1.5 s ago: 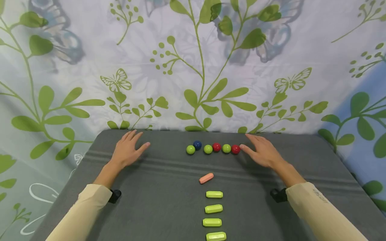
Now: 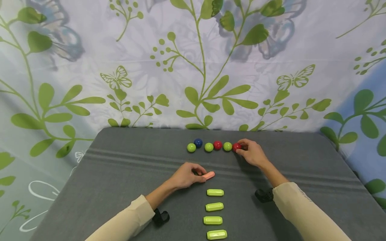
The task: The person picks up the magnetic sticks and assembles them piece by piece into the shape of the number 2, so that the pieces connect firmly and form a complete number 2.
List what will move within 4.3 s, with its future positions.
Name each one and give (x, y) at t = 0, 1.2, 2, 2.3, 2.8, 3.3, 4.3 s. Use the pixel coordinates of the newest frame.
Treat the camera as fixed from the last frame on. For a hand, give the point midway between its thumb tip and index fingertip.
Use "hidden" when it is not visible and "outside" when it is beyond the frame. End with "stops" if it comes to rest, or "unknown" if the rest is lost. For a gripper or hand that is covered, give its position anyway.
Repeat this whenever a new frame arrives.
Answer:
red magnetic ball: (236, 147) (224, 166) stops
pink magnetic stick: (208, 175) (208, 176) (208, 176) (208, 175) (210, 168) (215, 168) (214, 168)
left hand: (209, 178) (209, 179) (208, 178) (208, 176) (211, 169) (215, 168) (211, 166)
right hand: (240, 147) (228, 167) stops

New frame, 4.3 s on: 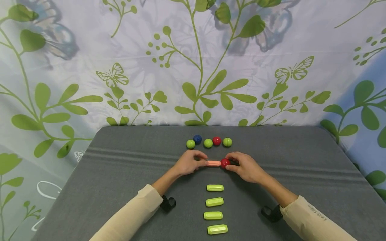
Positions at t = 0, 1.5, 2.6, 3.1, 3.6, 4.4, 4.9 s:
green magnetic ball: (191, 144) (191, 144) (197, 156) (200, 163) stops
left hand: (211, 162) (194, 143) (200, 156) (202, 164) stops

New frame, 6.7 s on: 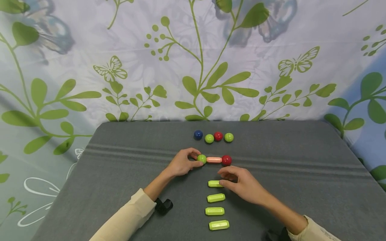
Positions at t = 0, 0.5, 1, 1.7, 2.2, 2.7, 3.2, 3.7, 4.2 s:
lime green magnetic stick: (216, 183) (216, 184) (216, 184) (224, 178) (230, 173) stops
right hand: (221, 179) (220, 180) (218, 183) (227, 174) (233, 170) (232, 168) (229, 172) stops

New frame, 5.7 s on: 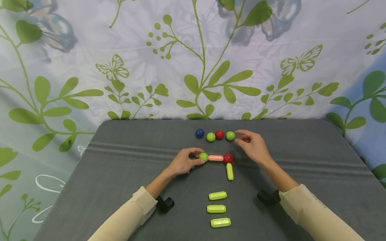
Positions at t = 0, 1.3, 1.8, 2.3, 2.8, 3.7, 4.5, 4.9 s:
green magnetic ball: (230, 136) (230, 136) (232, 146) (230, 178) (232, 184) stops
right hand: (239, 137) (234, 135) (235, 146) (234, 179) (234, 184) (234, 185) (227, 177) (227, 177)

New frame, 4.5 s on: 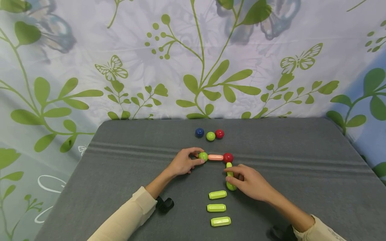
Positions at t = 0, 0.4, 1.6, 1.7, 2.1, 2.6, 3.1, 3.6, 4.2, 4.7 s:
left hand: (208, 158) (207, 157) (207, 158) (207, 158) (207, 158) (207, 158) (207, 158) (206, 157) (219, 191) (218, 194)
right hand: (227, 176) (227, 177) (228, 176) (228, 177) (229, 178) (234, 186) stops

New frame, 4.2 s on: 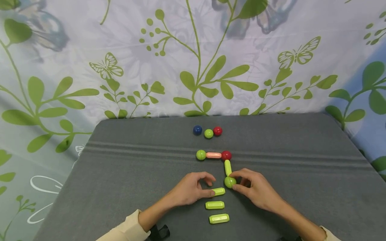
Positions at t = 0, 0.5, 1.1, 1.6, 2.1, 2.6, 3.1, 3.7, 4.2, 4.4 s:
lime green magnetic stick: (217, 192) (217, 192) (217, 190) (217, 182) stops
left hand: (217, 189) (217, 192) (215, 190) (216, 182) (215, 180) (215, 180) (214, 176) (198, 133) (200, 128) (201, 129)

